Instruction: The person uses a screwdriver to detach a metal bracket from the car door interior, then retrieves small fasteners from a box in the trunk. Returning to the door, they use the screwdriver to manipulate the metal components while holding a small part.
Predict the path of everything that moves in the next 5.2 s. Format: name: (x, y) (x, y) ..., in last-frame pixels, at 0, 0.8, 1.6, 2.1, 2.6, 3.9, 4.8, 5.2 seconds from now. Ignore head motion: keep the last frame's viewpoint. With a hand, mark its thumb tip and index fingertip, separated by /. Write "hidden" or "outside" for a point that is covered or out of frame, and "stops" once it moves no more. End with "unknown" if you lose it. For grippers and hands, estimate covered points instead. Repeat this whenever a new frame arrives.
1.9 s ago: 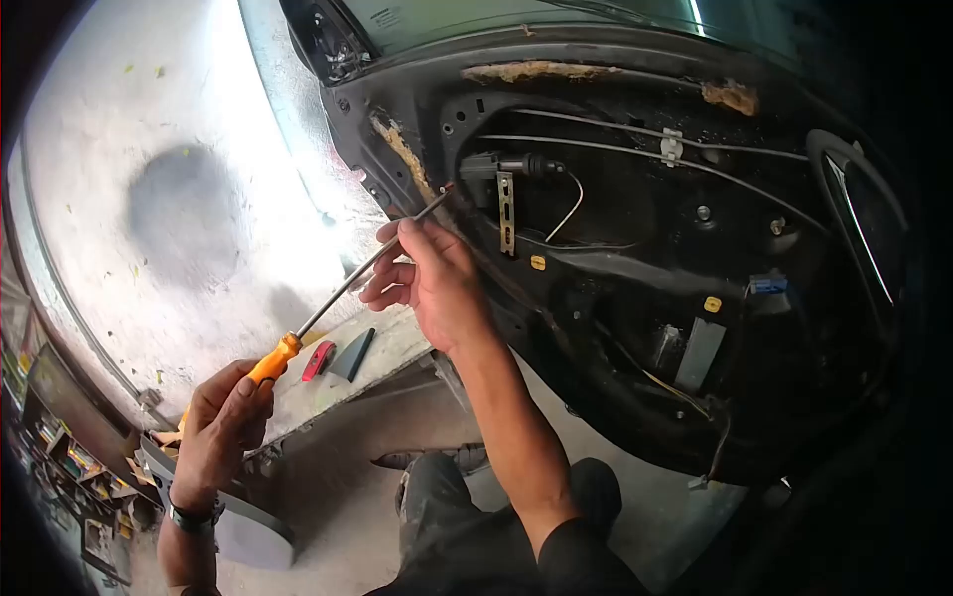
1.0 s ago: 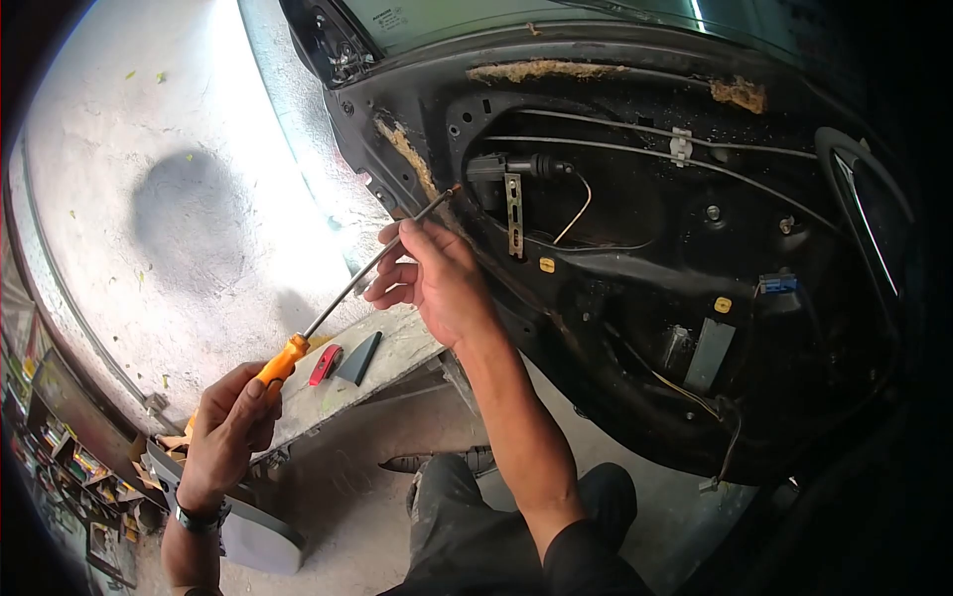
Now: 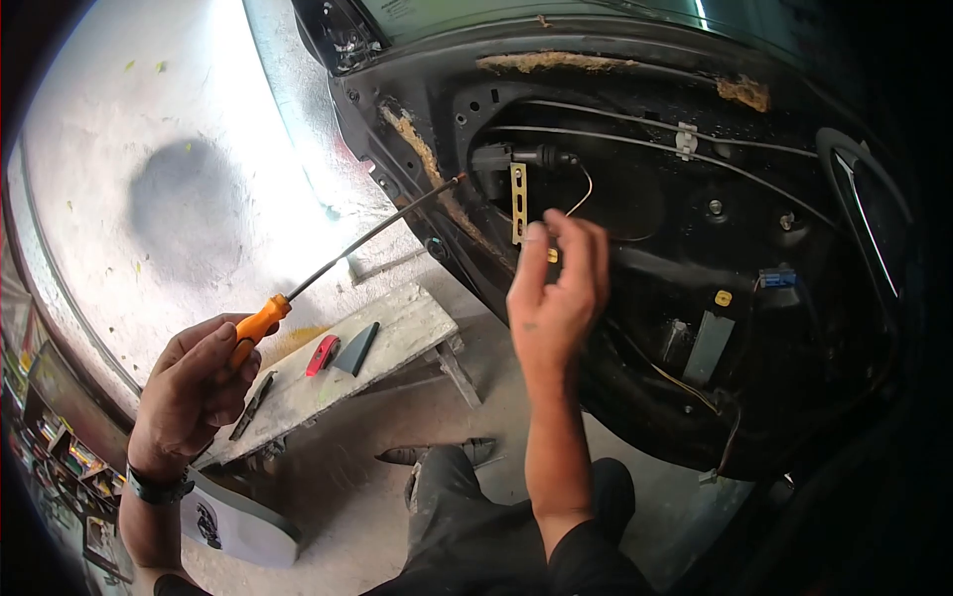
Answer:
orange-handled screwdriver: (289, 298) (285, 304) (290, 304) (288, 304) (291, 301) (293, 287) (315, 318) (311, 313)
black lock actuator with slotted metal bracket: (518, 185) (509, 190) (512, 183) (497, 191) (513, 185) stops
left hand: (222, 324)/(257, 319) (233, 328)/(261, 340) (239, 336)/(268, 348) (239, 335)/(272, 348) (241, 336)/(269, 343) (252, 335)/(262, 290) (273, 372)/(274, 316) (267, 370)/(288, 317)
right hand: (537, 229)/(552, 217) (487, 187)/(490, 188) (491, 199)/(513, 198) (544, 187)/(545, 145) (535, 175)/(527, 132) (532, 176)/(538, 162) (532, 174)/(531, 156) (534, 172)/(537, 161)

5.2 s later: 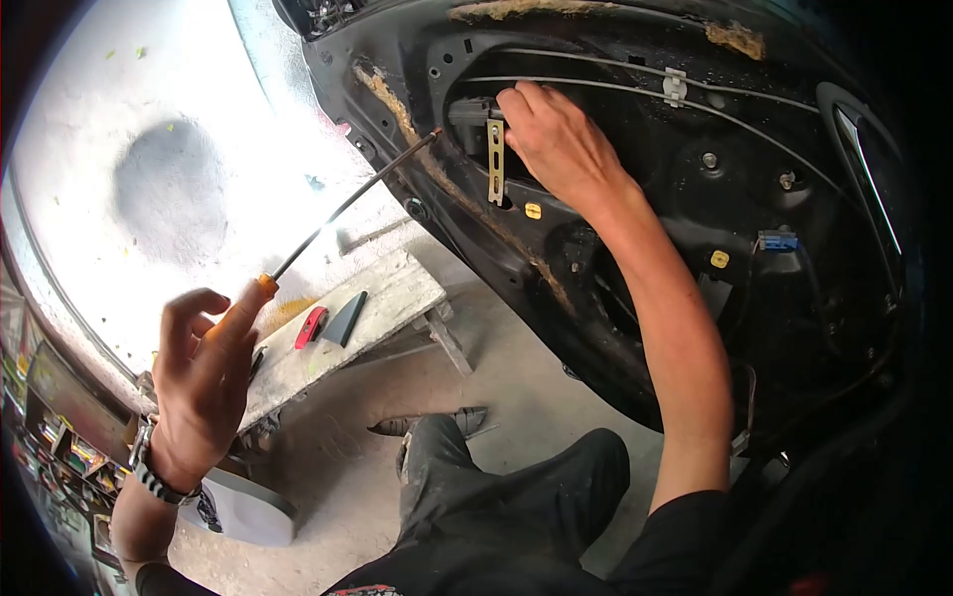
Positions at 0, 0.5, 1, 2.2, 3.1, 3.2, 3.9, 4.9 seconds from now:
orange-handled screwdriver: (277, 276) (269, 266) (271, 269) (266, 255) (281, 272) (270, 256) stops
left hand: (237, 338)/(252, 280) (233, 314)/(231, 272) (239, 326)/(246, 289) (217, 314)/(229, 261) (238, 319)/(250, 277) (220, 316)/(227, 266) (216, 291)/(245, 278) (219, 287)/(271, 308)

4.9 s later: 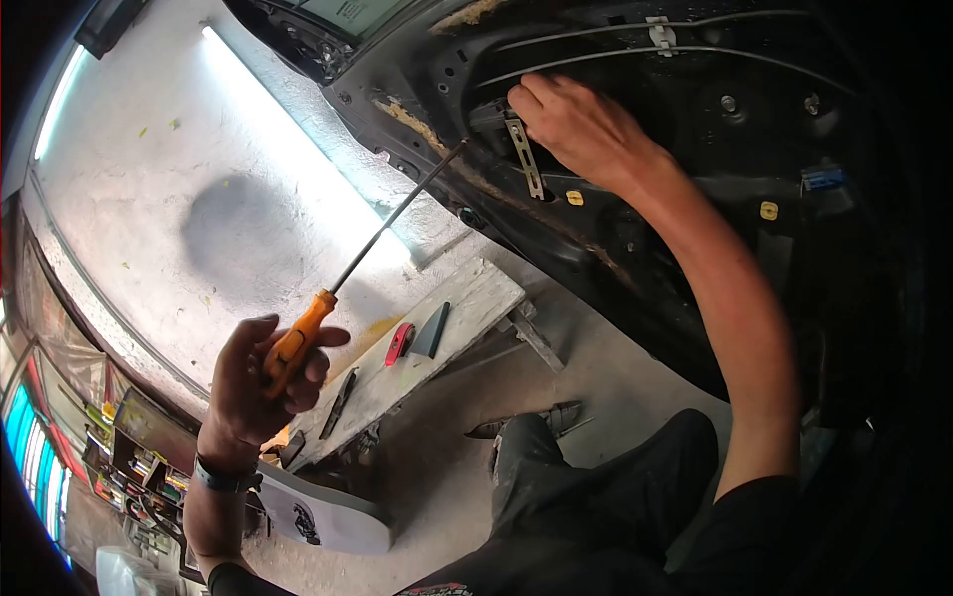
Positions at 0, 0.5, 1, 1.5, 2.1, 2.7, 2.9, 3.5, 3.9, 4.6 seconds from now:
left hand: (287, 319)/(337, 331) (281, 320)/(328, 316) (269, 326)/(310, 298) (321, 346)/(309, 294) (294, 336)/(327, 317) (288, 324)/(324, 306) (320, 339)/(320, 288) (316, 341)/(326, 299) (291, 318)/(351, 317) (295, 312)/(353, 324)

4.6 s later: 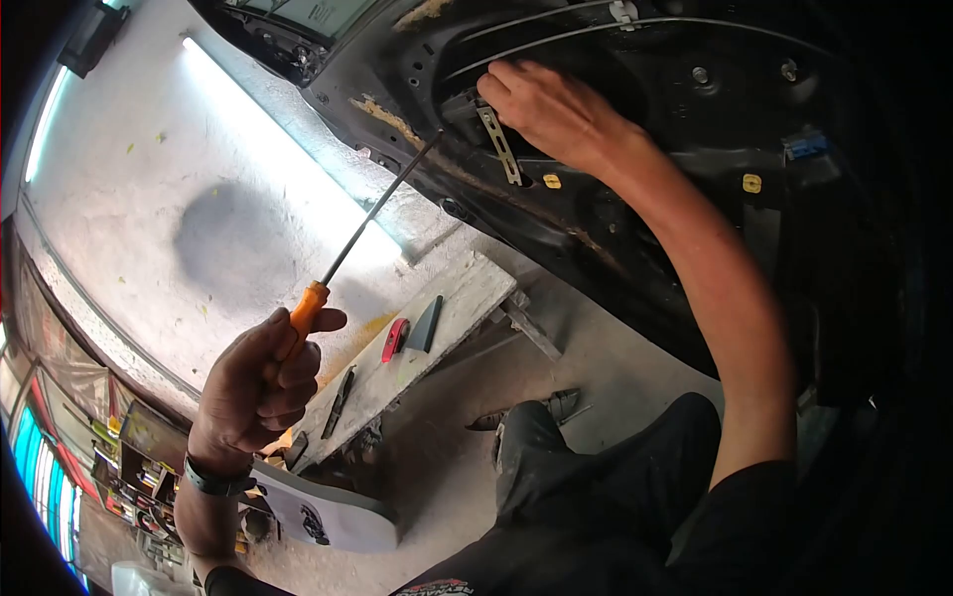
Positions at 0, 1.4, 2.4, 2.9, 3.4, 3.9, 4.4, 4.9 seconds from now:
orange-handled screwdriver: (325, 282) (306, 279) (309, 279) (306, 280) (309, 278) (318, 281) (327, 286) (328, 283)
left hand: (275, 310)/(333, 320) (280, 309)/(322, 325) (282, 311)/(322, 325) (278, 310)/(321, 325) (282, 307)/(319, 326) (285, 328)/(324, 319) (321, 339)/(301, 287) (311, 338)/(313, 300)
right hand: (515, 98)/(500, 90) (496, 140)/(511, 146) (498, 147)/(516, 150) stops

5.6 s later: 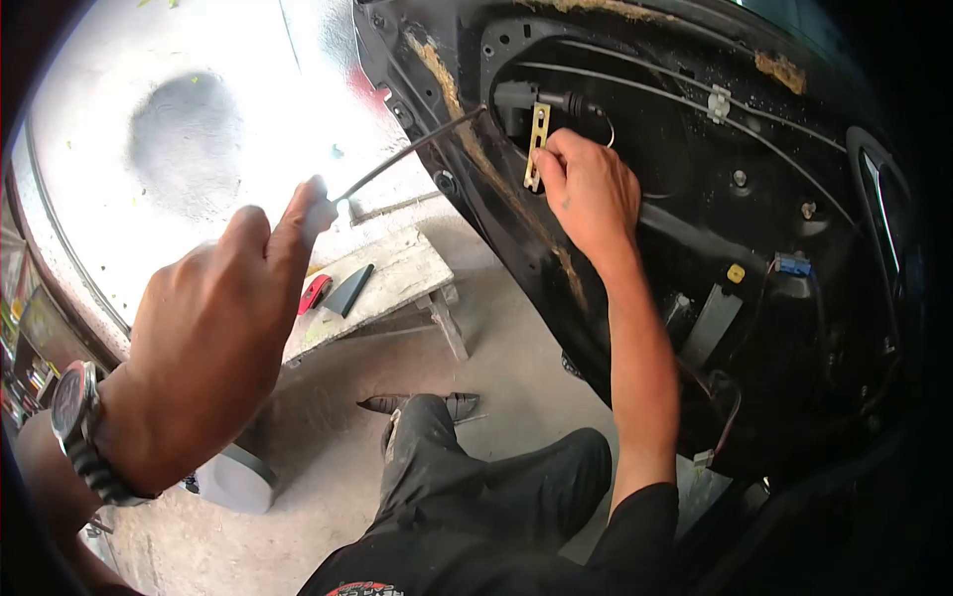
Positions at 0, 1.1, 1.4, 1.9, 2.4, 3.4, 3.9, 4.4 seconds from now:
orange-handled screwdriver: (337, 203) (358, 209) (361, 197) (350, 207) (358, 208) (284, 302) (399, 425) (400, 438)
thin bent metal rod: (612, 136) (612, 136) (612, 136) (612, 136) (612, 136) (612, 136) (633, 123) (622, 103)
left hand: (266, 270)/(309, 188) (327, 285)/(335, 213) (316, 233)/(351, 229) (295, 272)/(312, 227) (311, 286)/(325, 220) (263, 355)/(277, 302) (397, 446)/(402, 431) (396, 455)/(401, 443)
right hand: (541, 152)/(557, 164) (542, 150)/(556, 160) (543, 154)/(558, 164) (543, 150)/(557, 161) (543, 152)/(557, 162) (605, 145)/(635, 131) (632, 140)/(641, 124) (647, 135)/(640, 116)

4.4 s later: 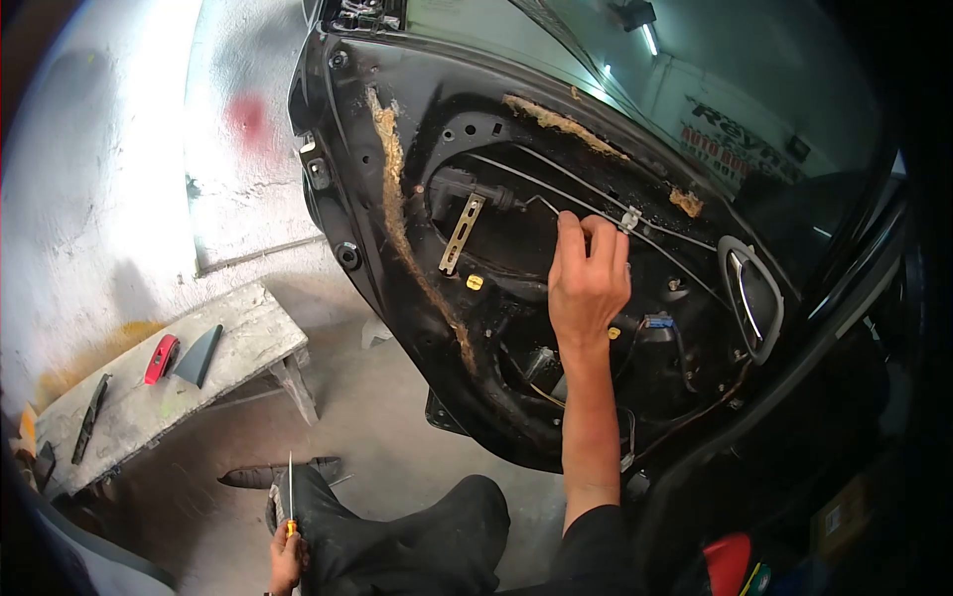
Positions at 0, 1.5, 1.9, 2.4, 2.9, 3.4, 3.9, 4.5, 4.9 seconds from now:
thin bent metal rod: (551, 207) (560, 195) (561, 196) (560, 194) (498, 227) (509, 233) stops
right hand: (568, 238)/(569, 223) (577, 207)/(589, 195) (574, 206)/(586, 194) (577, 209)/(588, 195) (487, 277)/(507, 256) (443, 263)/(467, 258) (445, 265)/(468, 260) stops

